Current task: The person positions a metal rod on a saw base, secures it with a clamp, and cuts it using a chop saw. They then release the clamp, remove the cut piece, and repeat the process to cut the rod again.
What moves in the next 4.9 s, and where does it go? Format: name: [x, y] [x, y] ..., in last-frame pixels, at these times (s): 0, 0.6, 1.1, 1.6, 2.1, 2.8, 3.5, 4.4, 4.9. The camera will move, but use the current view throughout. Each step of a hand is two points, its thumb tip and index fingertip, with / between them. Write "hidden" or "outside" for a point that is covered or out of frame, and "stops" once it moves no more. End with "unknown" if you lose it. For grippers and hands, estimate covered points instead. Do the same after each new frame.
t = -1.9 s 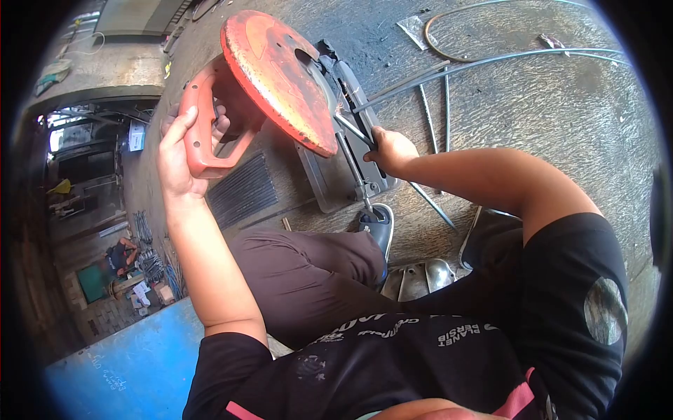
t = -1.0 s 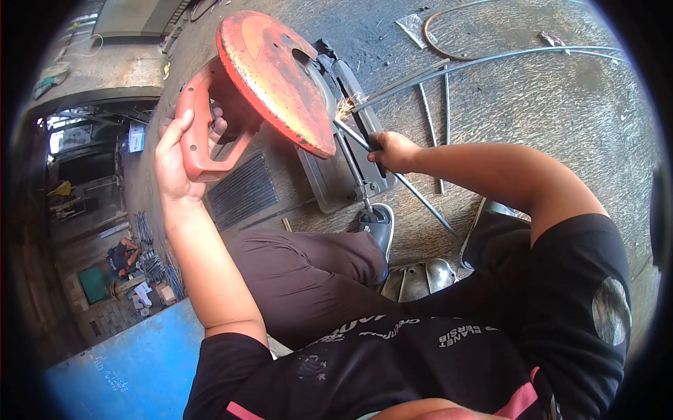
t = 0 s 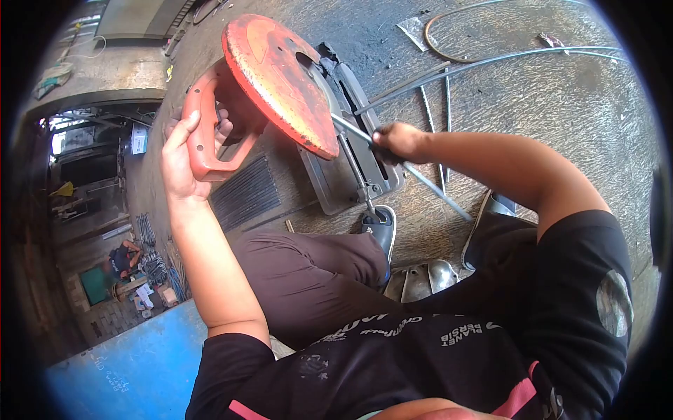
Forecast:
short steel rod: [404, 164] [430, 73] [430, 81] [432, 83] [430, 83] [430, 83] [430, 85] [395, 194] [395, 192]
right hand: [375, 135]/[375, 148] [379, 97]/[380, 91] [375, 100]/[376, 97] [377, 100]/[376, 97] [377, 101]/[376, 98] [377, 101]/[376, 98] [379, 101]/[378, 99] [367, 154]/[364, 167] [363, 151]/[363, 163]

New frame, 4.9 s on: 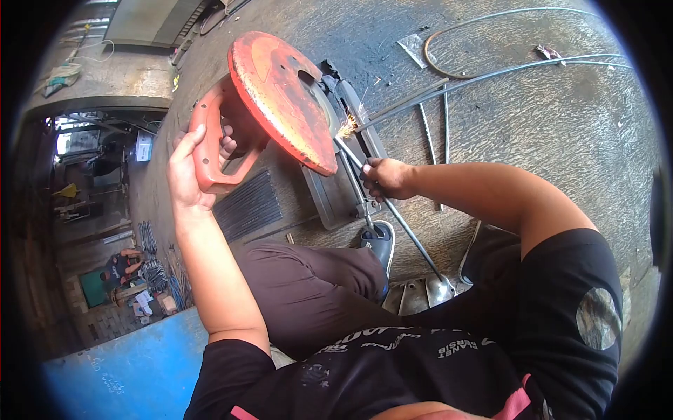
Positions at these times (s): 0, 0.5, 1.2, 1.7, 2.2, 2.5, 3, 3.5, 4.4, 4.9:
short steel rod: [392, 208] [392, 198] [396, 193] [393, 199] [387, 205] [384, 202] [389, 193] stops
right hand: [362, 168]/[362, 179] [362, 166]/[365, 173] [361, 164]/[368, 163] [363, 169]/[365, 174] [364, 172]/[361, 184] [364, 171]/[360, 185] [362, 170]/[366, 177] [362, 165]/[366, 171] stops

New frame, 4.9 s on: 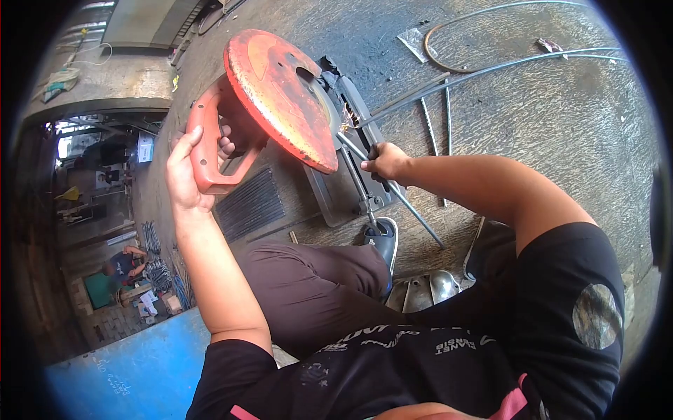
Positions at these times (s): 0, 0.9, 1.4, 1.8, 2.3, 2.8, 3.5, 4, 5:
short steel rod: [393, 187] [389, 191] [389, 190] [397, 182] [396, 185] [391, 188] [400, 184] [160, 344] [179, 239]
right hand: [361, 165]/[369, 165] [361, 164]/[366, 172] [363, 161]/[362, 174] [363, 156]/[370, 157] [365, 153]/[365, 165] [364, 157]/[362, 172] [382, 159]/[376, 168] [114, 284]/[138, 287] [254, 304]/[260, 288]

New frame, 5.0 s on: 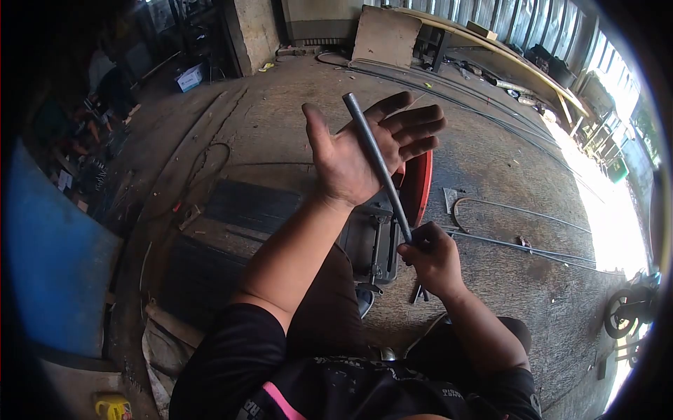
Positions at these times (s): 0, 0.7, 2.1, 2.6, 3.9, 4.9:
short steel rod: [385, 176] [387, 185] [464, 153] [455, 193] [407, 280] [405, 278]
left hand: [294, 108]/[415, 96] [302, 114]/[424, 108] [465, 149]/[469, 139] [463, 181]/[454, 178] [405, 140]/[398, 142] [407, 140]/[403, 149]
right hand: [401, 249]/[412, 242] [411, 251]/[410, 249] [496, 181]/[483, 177] [456, 199]/[449, 200] [408, 257]/[401, 264] [404, 257]/[402, 264]

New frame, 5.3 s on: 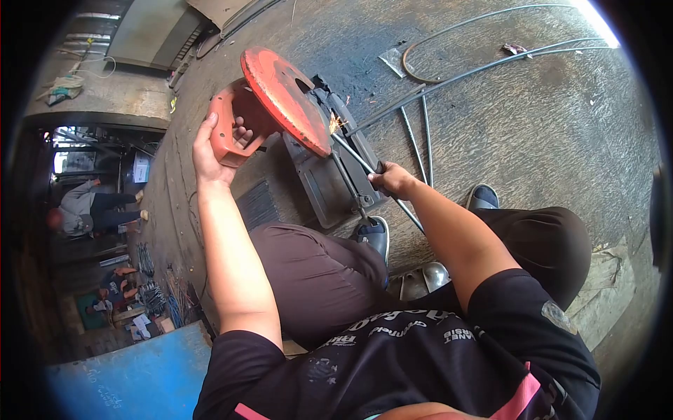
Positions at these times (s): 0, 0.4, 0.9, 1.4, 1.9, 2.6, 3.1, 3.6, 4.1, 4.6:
short steel rod: [388, 190] [386, 192] [387, 193] [389, 191] [388, 189] [388, 188] [419, 88] [403, 96] stops
right hand: [367, 176]/[373, 179] [367, 174]/[370, 180] [366, 171]/[368, 178] [365, 172]/[372, 177] [363, 177]/[372, 175] [370, 167]/[372, 178] [385, 100]/[387, 99] [375, 103]/[373, 102] stops

